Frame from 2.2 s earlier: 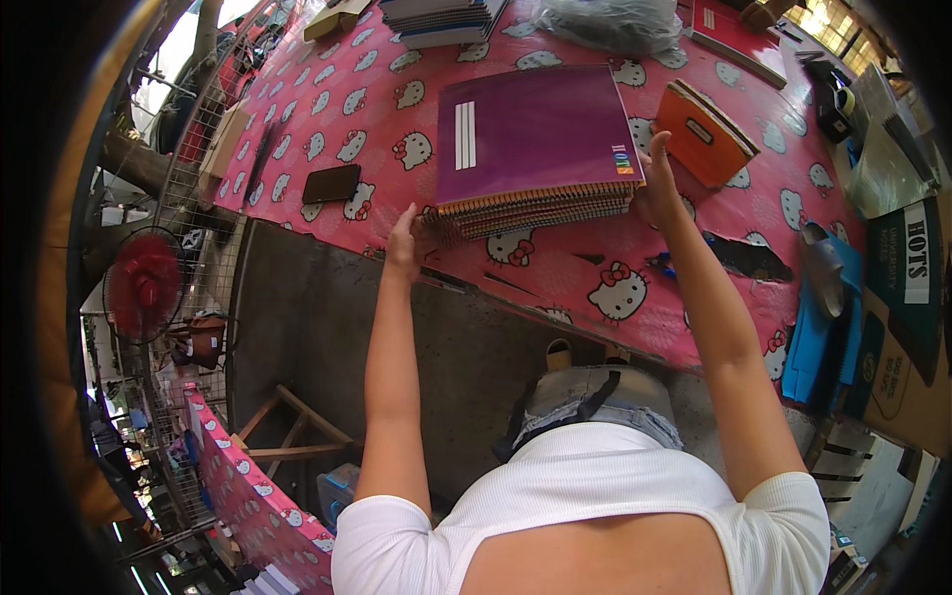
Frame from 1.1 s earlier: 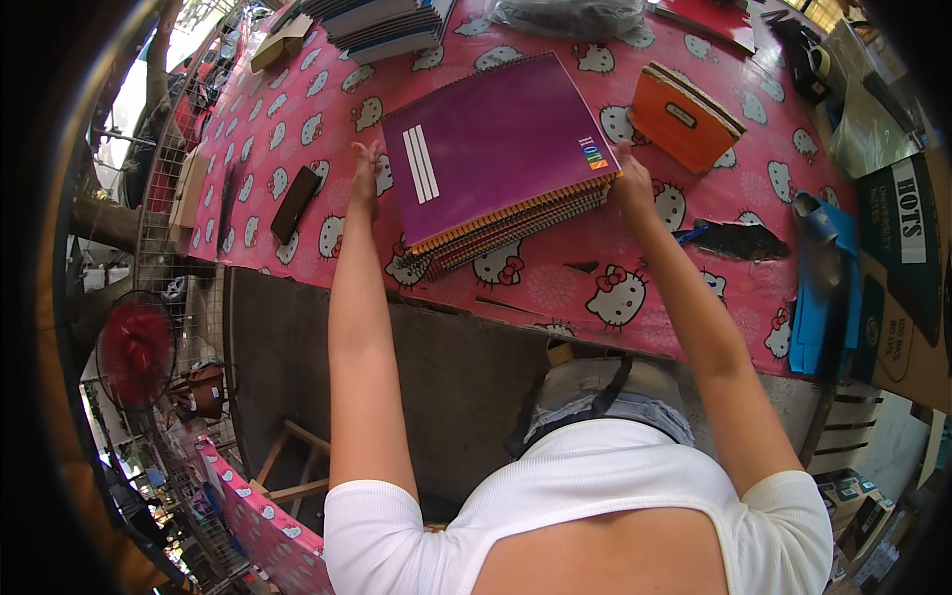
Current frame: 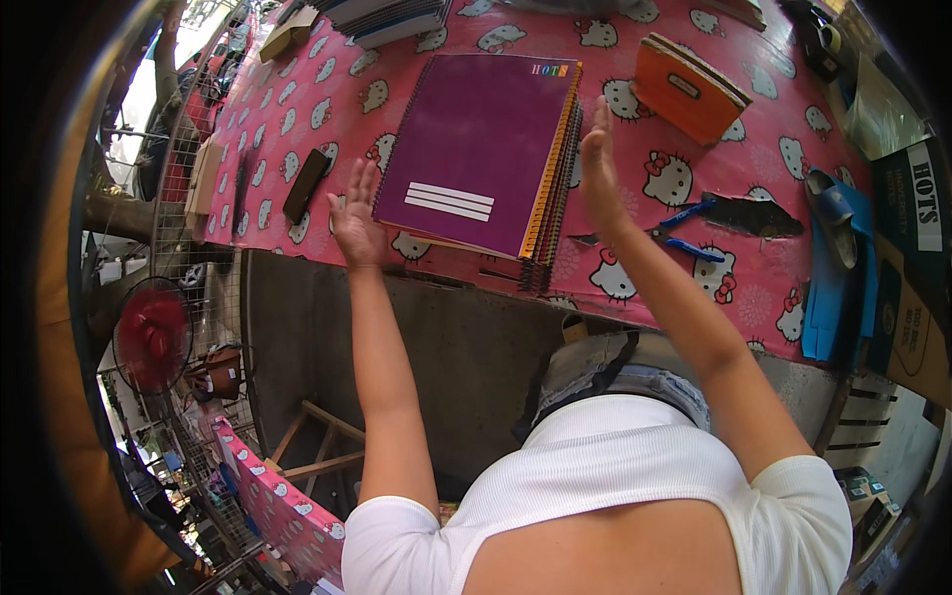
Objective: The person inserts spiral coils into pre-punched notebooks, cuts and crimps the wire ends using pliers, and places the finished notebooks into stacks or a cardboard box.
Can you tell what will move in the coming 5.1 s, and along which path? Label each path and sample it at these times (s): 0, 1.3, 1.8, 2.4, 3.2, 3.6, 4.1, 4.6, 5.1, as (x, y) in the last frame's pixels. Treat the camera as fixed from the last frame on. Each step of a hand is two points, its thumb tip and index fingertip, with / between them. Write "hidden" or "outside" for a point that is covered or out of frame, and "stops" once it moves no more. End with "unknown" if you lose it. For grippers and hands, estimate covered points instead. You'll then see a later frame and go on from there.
blue-handled pliers: (677, 234) (570, 270) (565, 273) (577, 268) (576, 275) stops
left hand: (331, 188)/(374, 159) (536, 261)/(512, 253) (533, 261)/(518, 255) (529, 262)/(516, 258) (535, 261)/(517, 261) (522, 260)/(510, 261) (534, 260)/(502, 242) (528, 258)/(509, 247) (527, 258)/(515, 249)
right hand: (607, 130)/(602, 103) (561, 258)/(574, 212) (562, 253)/(571, 208) (561, 252)/(585, 209) (559, 255)/(588, 207) (555, 261)/(598, 232) (559, 255)/(587, 207) (558, 258)/(595, 229) (557, 254)/(586, 212)

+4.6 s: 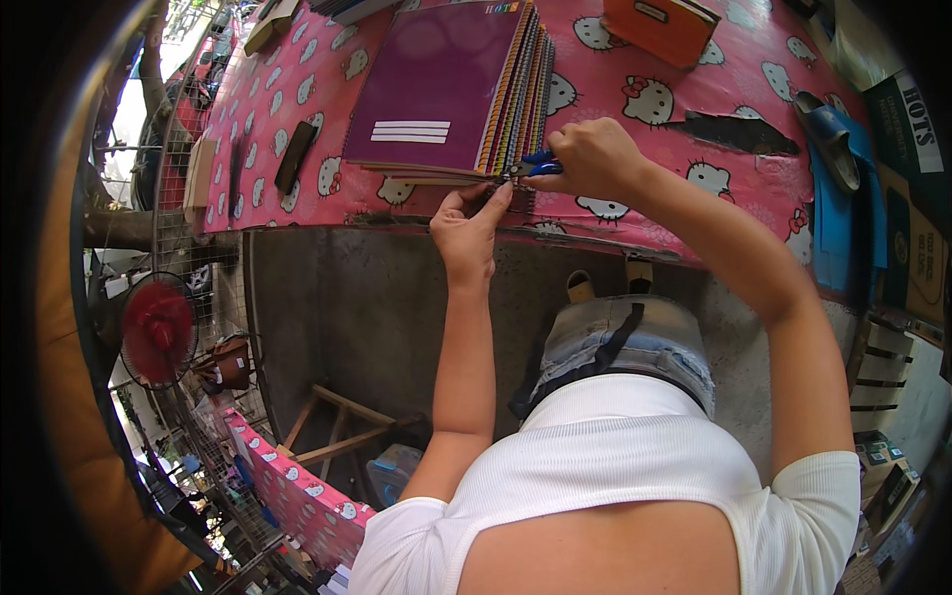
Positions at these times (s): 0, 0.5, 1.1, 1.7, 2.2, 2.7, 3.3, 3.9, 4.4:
blue-handled pliers: (537, 165) (536, 166) (547, 164) (555, 167) (564, 169) (573, 174) (566, 176) (553, 181) (556, 178)
left hand: (503, 187)/(484, 180) (503, 188)/(492, 183) (494, 189)/(485, 184) (503, 190)/(494, 183) (516, 197)/(502, 188) (520, 199)/(506, 193) (521, 201)/(505, 197) (527, 200)/(495, 192) (530, 206)/(501, 204)
right hand: (535, 185)/(571, 155) (534, 182)/(558, 138) (542, 179)/(567, 138) (548, 184)/(578, 149) (556, 184)/(589, 150) (564, 190)/(594, 160) (565, 196)/(600, 175) (556, 199)/(588, 168) (560, 199)/(577, 151)

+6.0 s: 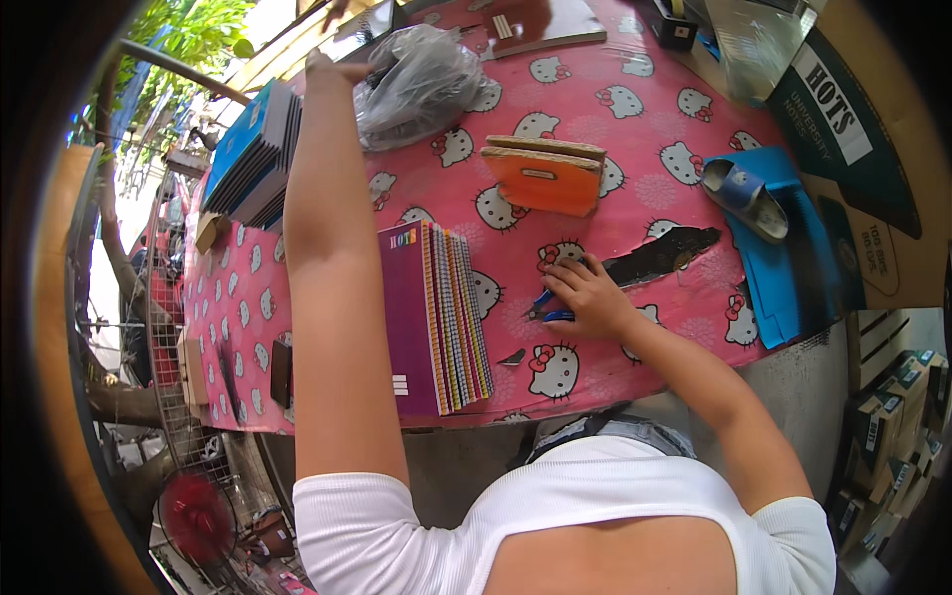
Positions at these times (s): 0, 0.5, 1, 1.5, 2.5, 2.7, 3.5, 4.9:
blue-handled pliers: (550, 308) (551, 301) (555, 295) (489, 382) (491, 377) (492, 372) stops
left hand: (330, 48)/(343, 51) (319, 111)/(313, 133) (391, 252)/(360, 216) (453, 313)/(437, 281) (462, 322)/(438, 273) (460, 326)/(439, 275) (461, 338)/(451, 277) (464, 341)/(448, 276)
right hand: (553, 322)/(550, 278) (557, 313)/(552, 270) (559, 309)/(544, 274) (497, 390)/(478, 367) (493, 385)/(493, 365) (499, 377)/(482, 352) (499, 381)/(489, 357) (507, 378)/(493, 354)

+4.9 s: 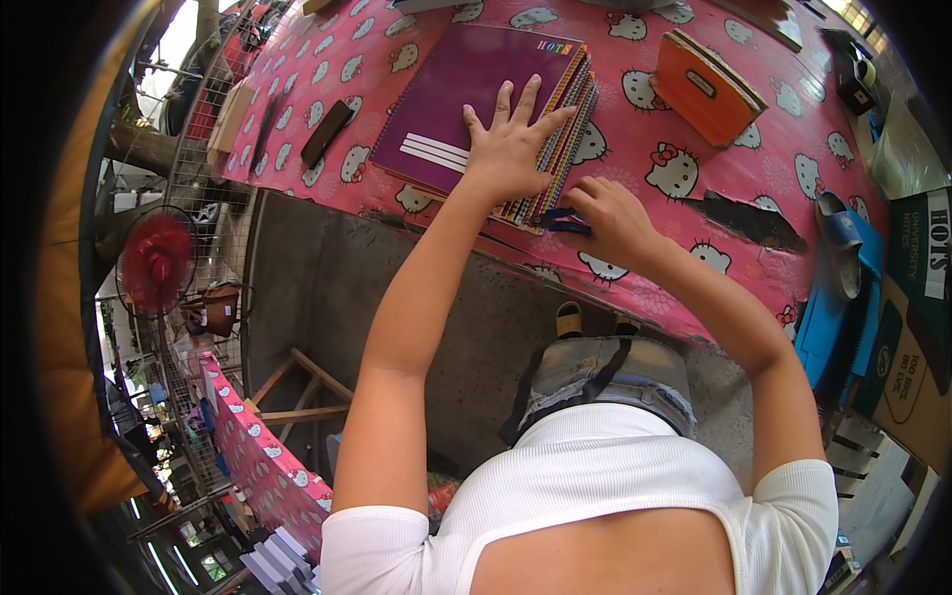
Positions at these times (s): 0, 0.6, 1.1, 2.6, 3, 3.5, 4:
blue-handled pliers: (561, 220) (563, 223) (575, 222) (576, 224) (573, 229) (579, 226) (582, 219)
right hand: (565, 233)/(567, 202) (568, 238)/(570, 207) (575, 239)/(581, 210) (586, 243)/(580, 207) (579, 246)/(582, 214) (586, 238)/(588, 207) (587, 256)/(593, 214)

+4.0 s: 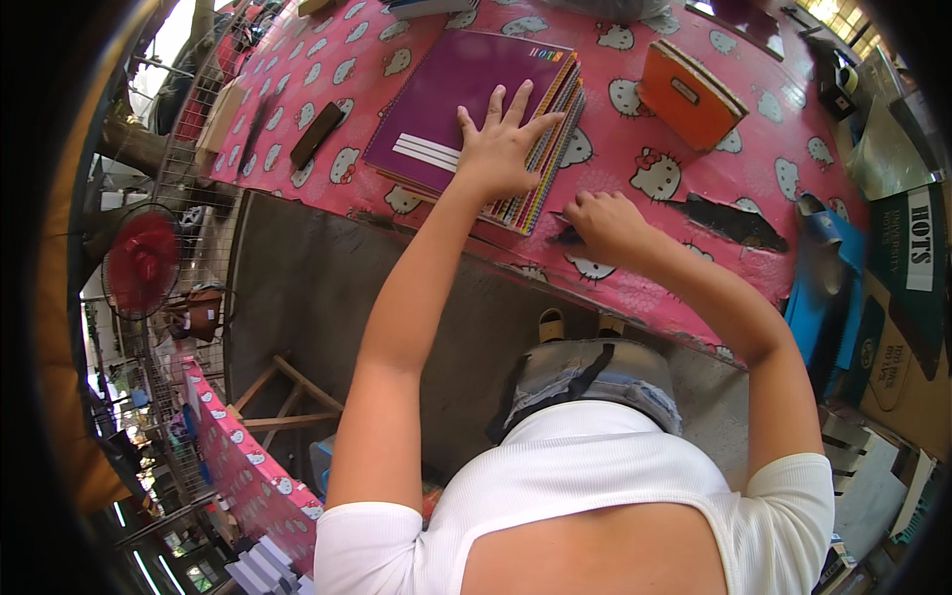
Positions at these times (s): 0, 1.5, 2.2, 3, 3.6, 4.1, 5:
stack of purple and blue spiral notebooks: (470, 120) (470, 120) (473, 118) (422, 118) (455, 24) (483, 59) outside
blue-handled pliers: (567, 220) (603, 241) stops
left hand: (531, 173)/(560, 114) (511, 128)/(517, 100) (389, 134)/(401, 136) (334, 103)/(362, 89) (415, 54)/outside (426, 101)/(426, 55) outside
right hand: (571, 257)/(577, 217) (524, 166)/(512, 200) (492, 199)/(504, 212) (453, 211)/(424, 167) (544, 49)/(633, 19) (521, 133)/(555, 93) outside

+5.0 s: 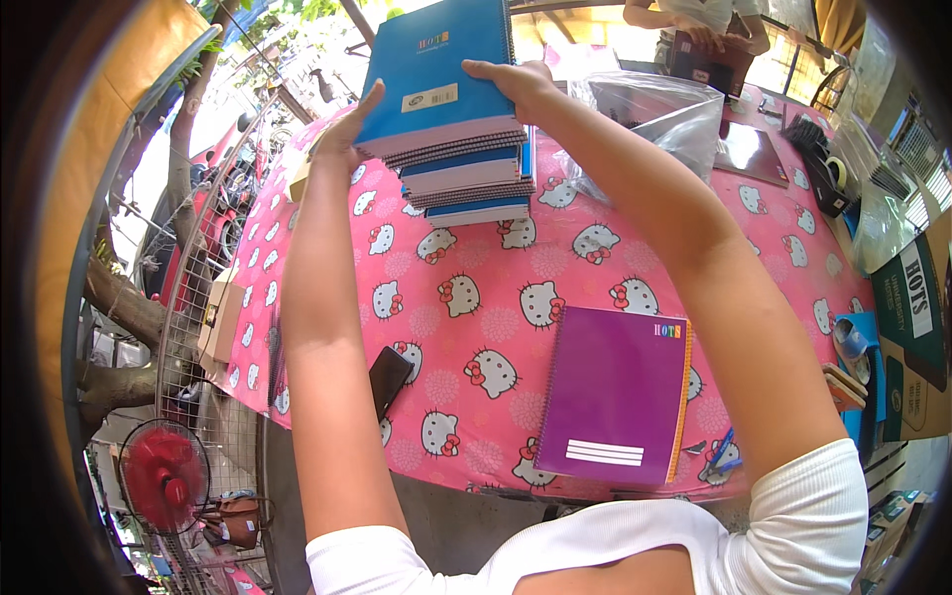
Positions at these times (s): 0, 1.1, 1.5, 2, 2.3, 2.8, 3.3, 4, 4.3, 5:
stack of purple and blue spiral notebooks: (439, 77) (459, 106) stops
stack of purple and blue spiral notebooks: (616, 394) (617, 385) (623, 408) (650, 322) (646, 309) (641, 320) (645, 320) (427, 48) (407, 12) (452, 63)
left hand: (384, 85)/(384, 102) (566, 418)/(565, 402) (566, 459)/(509, 395) (614, 368)/(554, 271) (612, 342)/(564, 269) (595, 346)/(551, 284) (598, 368)/(561, 294) (304, 53)/(310, 29) outside (397, 34)/(397, 51)
right hand: (464, 63)/(483, 78) (666, 413)/(665, 417) (688, 409)/(665, 422) (713, 366)/(742, 280) (690, 337)/(708, 281) (662, 418)/(742, 159) (700, 375)/(752, 268) (590, 58)/(573, 35) outside (523, 3)/(538, 50)

